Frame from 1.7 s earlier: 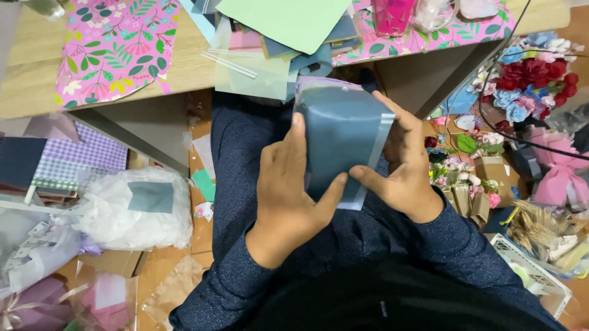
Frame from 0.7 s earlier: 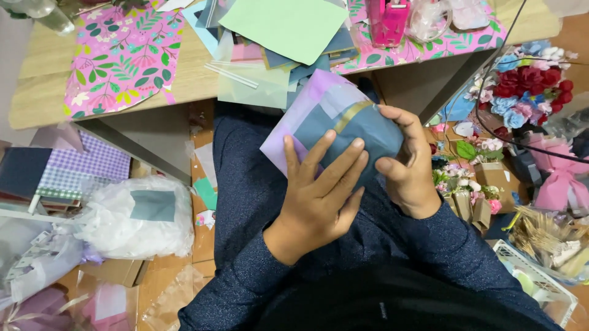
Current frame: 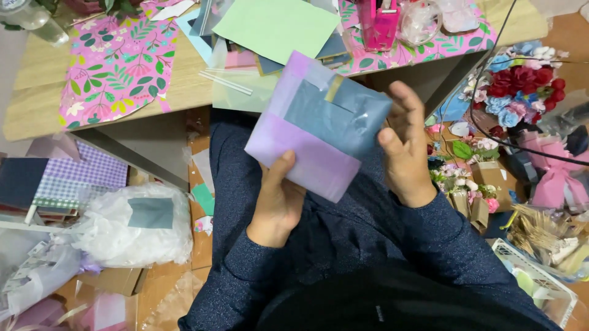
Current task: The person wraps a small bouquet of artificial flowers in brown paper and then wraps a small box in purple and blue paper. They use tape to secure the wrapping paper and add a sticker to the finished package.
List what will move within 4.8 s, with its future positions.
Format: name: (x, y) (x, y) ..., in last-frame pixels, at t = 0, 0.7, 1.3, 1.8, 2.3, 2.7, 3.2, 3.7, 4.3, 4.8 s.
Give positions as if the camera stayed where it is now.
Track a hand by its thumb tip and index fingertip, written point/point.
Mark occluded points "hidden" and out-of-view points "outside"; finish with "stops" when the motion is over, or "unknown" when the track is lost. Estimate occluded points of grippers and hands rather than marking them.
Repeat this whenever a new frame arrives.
box wrapped in purple and blue paper: (318, 124) (299, 119) (302, 125) (291, 141) (269, 130) (262, 139) (288, 156) (295, 162) (306, 171) (335, 127)
left hand: (291, 152)/(277, 130) (302, 162)/(204, 126) (296, 168)/(229, 127) (279, 162)/(214, 96) (265, 157)/(179, 102) (238, 149)/(178, 109) (265, 153)/(234, 112) (273, 145)/(273, 143) (259, 142)/(289, 147) (288, 150)/(281, 123)
right hand: (383, 130)/(393, 86) (343, 165)/(345, 159) (353, 155)/(355, 159) (351, 150)/(348, 156) (348, 168)/(335, 161) (338, 173)/(346, 142) (348, 153)/(343, 159) (353, 156)/(356, 125) (343, 167)/(343, 164) (345, 157)/(333, 149)

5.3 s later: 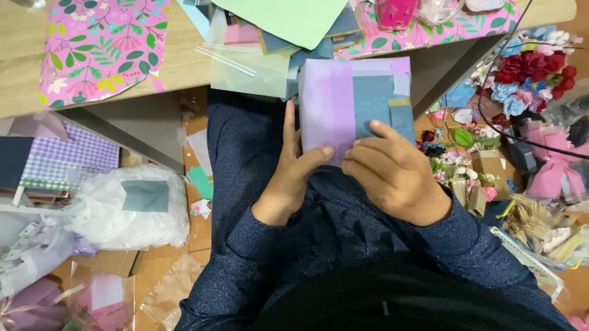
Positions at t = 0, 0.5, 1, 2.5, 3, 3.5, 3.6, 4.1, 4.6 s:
box wrapped in purple and blue paper: (354, 110) (332, 92) (303, 79) (299, 89) (303, 94) (305, 93) (306, 93) (310, 99) (307, 100)
left hand: (334, 148)/(289, 102) (335, 152)/(266, 88) (287, 131)/(235, 82) (291, 137)/(238, 76) (292, 147)/(242, 81) (286, 145)/(241, 80) (288, 147)/(242, 80) (292, 150)/(250, 84) (291, 150)/(249, 83)
right hand: (351, 159)/(346, 147) (368, 129)/(372, 130) outside (325, 146)/(331, 129) (327, 159)/(333, 140) (330, 155)/(337, 141) (329, 155)/(335, 142) (331, 160)/(337, 148) (327, 161)/(333, 148)

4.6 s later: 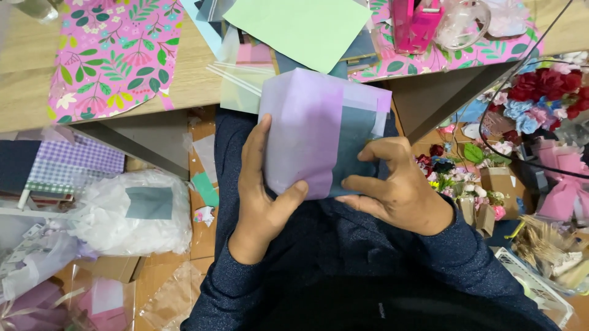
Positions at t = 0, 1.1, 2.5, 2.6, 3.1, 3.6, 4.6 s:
box wrapped in purple and blue paper: (324, 133) (319, 140) (326, 130) (325, 130) (312, 113) (293, 99) (256, 110)
left hand: (306, 187)/(264, 116) (304, 177)/(275, 116) (291, 170)/(267, 108) (284, 170)/(264, 110) (281, 162)/(249, 101) (304, 166)/(234, 107) (227, 177)/(209, 126)
right hand: (341, 195)/(349, 181) (346, 174)/(335, 179) (387, 172)/(374, 174) (399, 167)/(387, 171) (459, 76)/(449, 84) (358, 129)/(370, 105) (475, 20)/(486, 8)

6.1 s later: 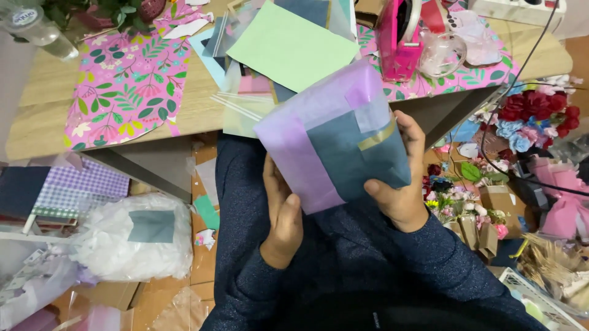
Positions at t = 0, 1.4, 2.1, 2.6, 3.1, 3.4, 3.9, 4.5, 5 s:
box wrapped in purple and blue paper: (333, 138) (315, 143) (309, 143) stops
left hand: (296, 197)/(270, 147) (310, 172)/(241, 136) (317, 187)/(235, 159) (324, 184)/(237, 161) (324, 180)/(240, 154) (322, 183)/(235, 158) (325, 185)/(231, 165) (326, 192)/(238, 181) (322, 192)/(234, 179)
right hand: (363, 184)/(399, 113) (315, 210)/(340, 188) (322, 200)/(334, 200) (324, 199)/(335, 198) (327, 199)/(337, 201) (326, 203)/(333, 191) (329, 194)/(339, 196) (332, 199)/(336, 197) (327, 201)/(341, 194)

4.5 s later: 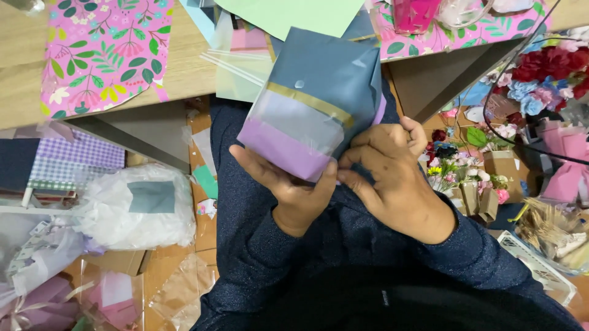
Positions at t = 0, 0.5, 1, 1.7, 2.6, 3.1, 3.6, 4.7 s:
box wrapped in purple and blue paper: (313, 103) (315, 104) (321, 113) (320, 115) (315, 118) (322, 125) (323, 120) (338, 158)
left hand: (332, 164)/(236, 153) (329, 164)/(232, 151) (323, 149)/(238, 124) (324, 146)/(241, 123) (325, 149)/(242, 119) (332, 146)/(251, 111) (333, 144)/(253, 111) (332, 147)/(282, 95)
right hand: (340, 171)/(344, 169) (334, 174)/(350, 167) (327, 187)/(341, 173) (328, 175)/(341, 176) (333, 185)/(338, 171) (330, 207)/(346, 169) (334, 179)/(347, 169) (339, 172)/(329, 166)

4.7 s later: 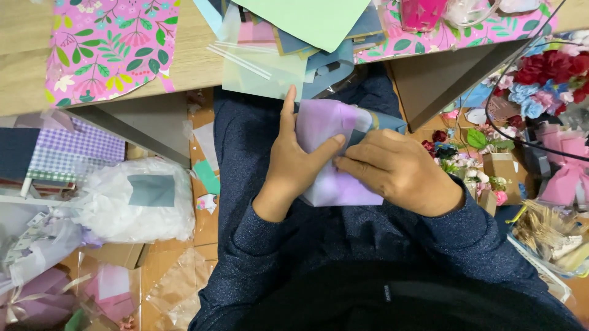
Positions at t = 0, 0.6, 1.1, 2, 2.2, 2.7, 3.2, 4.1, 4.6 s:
box wrapped in purple and blue paper: (345, 150) (368, 140) (358, 132) (349, 130) (351, 130) (350, 140) (343, 141) (336, 126) (328, 122)
left hand: (339, 139)/(290, 87) (306, 130)/(284, 87) (368, 167)/(254, 115) (360, 156)/(266, 110) (358, 156)/(270, 107) (358, 163)/(284, 106) (338, 162)/(259, 92) (334, 146)/(257, 83) (326, 144)/(240, 84)
right hand: (345, 164)/(336, 158) (369, 139)/(371, 136) (388, 122)/(389, 125) (386, 121)/(391, 127) (389, 121)/(396, 127) (397, 114)/(405, 122) outside outside (481, 14)/outside

